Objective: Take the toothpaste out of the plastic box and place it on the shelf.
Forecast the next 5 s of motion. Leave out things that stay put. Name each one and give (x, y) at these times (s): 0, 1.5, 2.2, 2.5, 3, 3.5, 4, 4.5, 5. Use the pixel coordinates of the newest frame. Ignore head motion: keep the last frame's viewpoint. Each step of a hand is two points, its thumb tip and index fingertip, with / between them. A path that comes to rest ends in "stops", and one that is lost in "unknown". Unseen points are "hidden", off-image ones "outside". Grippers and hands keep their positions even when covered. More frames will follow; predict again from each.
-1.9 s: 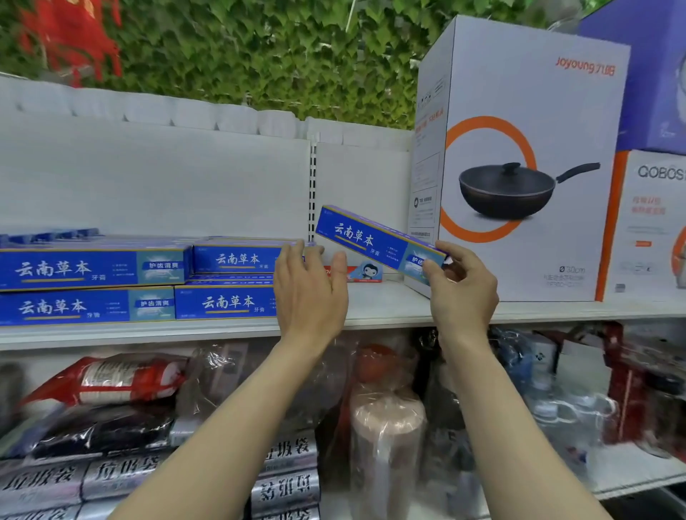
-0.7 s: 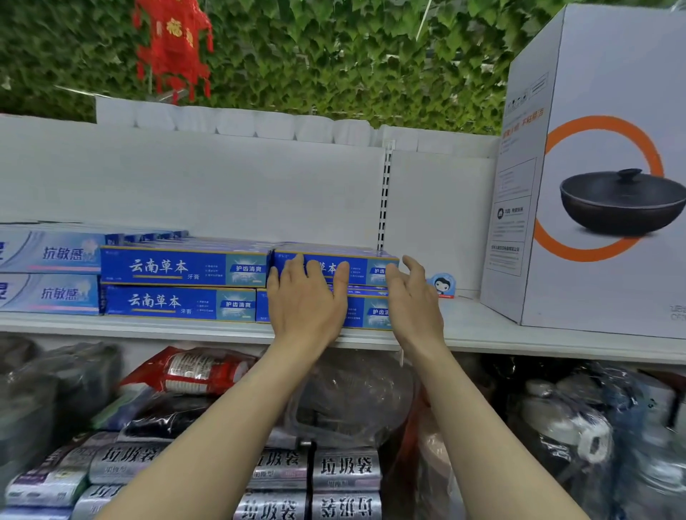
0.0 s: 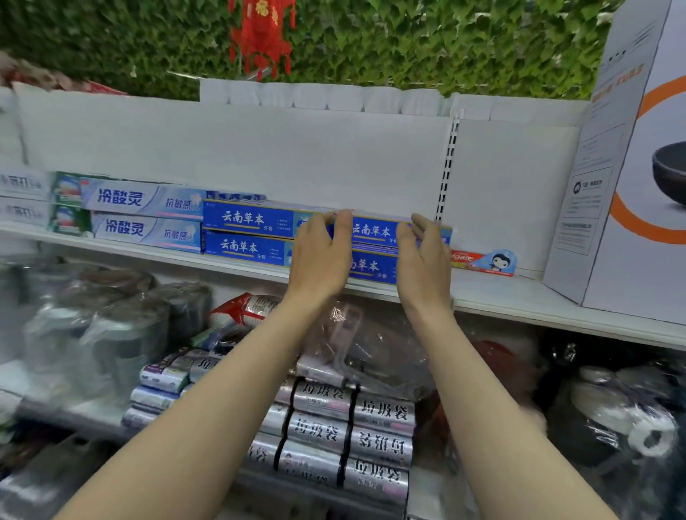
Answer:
blue Yunnan herbal toothpaste box: hidden outside outside outside outside outside outside outside (126, 352)
blue toothpaste box with green end: hidden outside outside outside outside outside outside (103, 452) (222, 306)
left hand: (344, 209)/(342, 221) outside outside outside outside outside outside outside (148, 349)/(154, 344)
right hand: (406, 222)/(413, 212) outside outside outside outside outside outside (120, 480)/(122, 483) (263, 340)/(270, 339)

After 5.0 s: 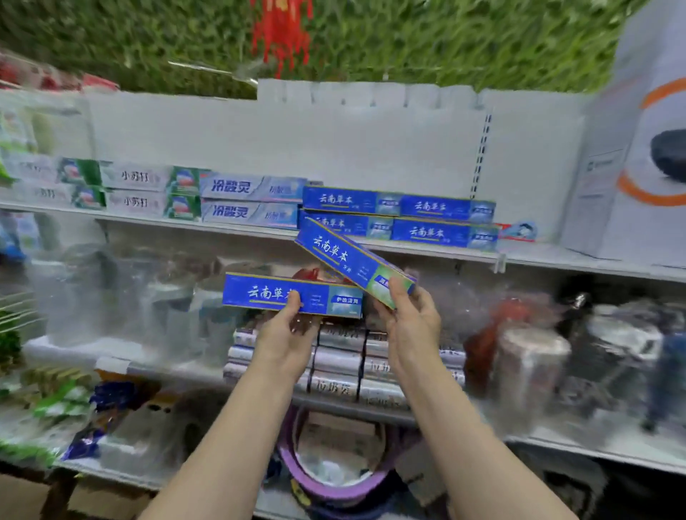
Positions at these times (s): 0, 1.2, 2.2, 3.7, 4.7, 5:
blue Yunnan herbal toothpaste box: (293, 295) (481, 226) (459, 205) (451, 208) (451, 208) hidden
blue toothpaste box with green end: (355, 261) (574, 242) (553, 242) (548, 240) (470, 205) (458, 211)
left hand: (300, 294)/(305, 291) (491, 227)/(482, 226) (455, 202)/(422, 199) (537, 231)/(516, 222) (472, 212)/(453, 196) (460, 214)/(441, 200)
right hand: (392, 280)/(395, 280) (583, 240)/(591, 243) (502, 203)/(509, 189) (570, 249)/(588, 230) (511, 212)/(524, 190) (505, 216)/(513, 199)

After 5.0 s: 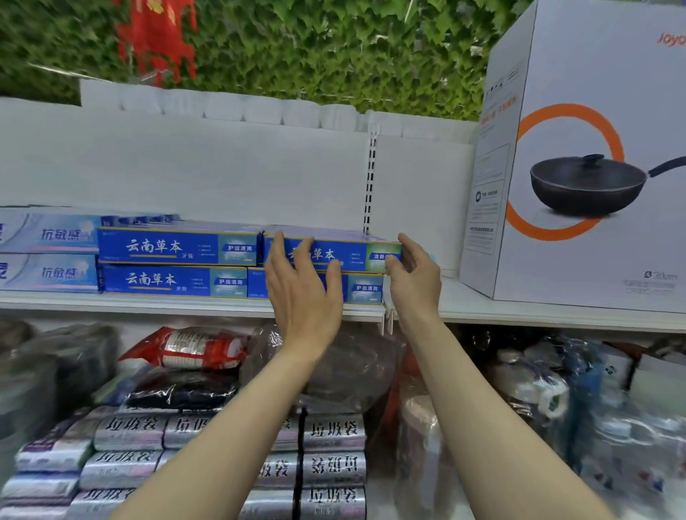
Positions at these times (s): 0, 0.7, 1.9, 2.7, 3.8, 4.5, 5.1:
left hand: (331, 260)/(309, 240) (331, 244)/(312, 232) outside outside outside outside outside
right hand: (391, 258)/(400, 235) (387, 239)/(399, 226) outside outside outside outside outside

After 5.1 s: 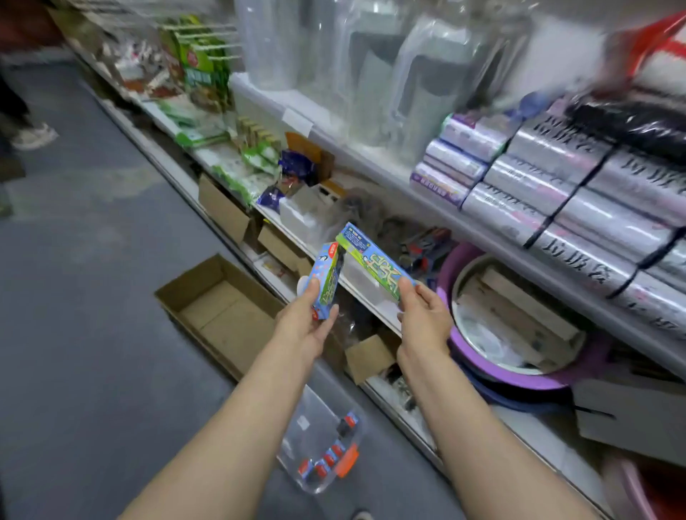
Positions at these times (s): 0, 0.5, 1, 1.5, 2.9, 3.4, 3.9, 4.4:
Colgate kids toothpaste box: (375, 261) outside hidden hidden hidden hidden hidden hidden
Colgate kids toothpaste box: (326, 279) (622, 61) hidden hidden hidden hidden hidden hidden
left hand: (320, 279)/(319, 281) (644, 96)/(648, 103) unknown
right hand: (398, 281)/(406, 285) outside unknown

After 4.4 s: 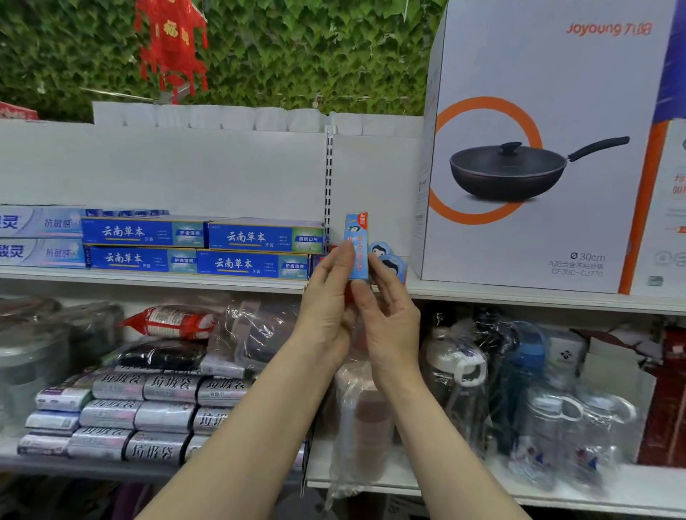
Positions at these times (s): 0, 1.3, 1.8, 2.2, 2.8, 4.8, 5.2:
Colgate kids toothpaste box: (357, 247) (361, 269) (363, 267) (351, 269) (278, 272) stops
left hand: (350, 248)/(357, 251) (342, 273)/(344, 267) (353, 270)/(342, 263) (325, 256)/(335, 277) (72, 352)/(99, 359) unknown
right hand: (353, 285)/(368, 256) (404, 273)/(413, 256) (391, 275)/(400, 260) (372, 262)/(376, 253) (94, 333)/(96, 348) outside outside

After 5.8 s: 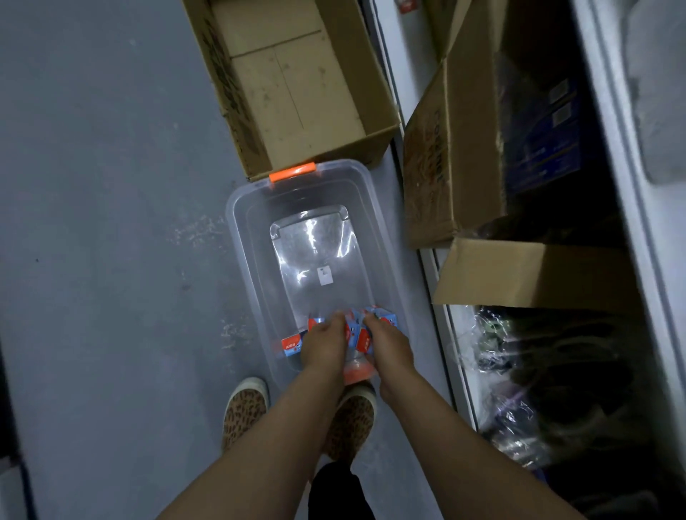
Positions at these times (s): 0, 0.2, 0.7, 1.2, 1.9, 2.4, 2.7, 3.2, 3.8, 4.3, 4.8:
Colgate kids toothpaste box: (366, 332) (361, 333) (483, 276) hidden hidden hidden hidden hidden hidden hidden hidden
Colgate kids toothpaste box: (327, 325) (313, 302) (358, 271) hidden hidden hidden hidden hidden hidden hidden hidden
left hand: (341, 305)/(351, 323) (350, 300)/(346, 313) (418, 339)/(427, 332) unknown
right hand: (363, 310)/(353, 325) (366, 311)/(356, 317) (479, 311)/(495, 292) unknown

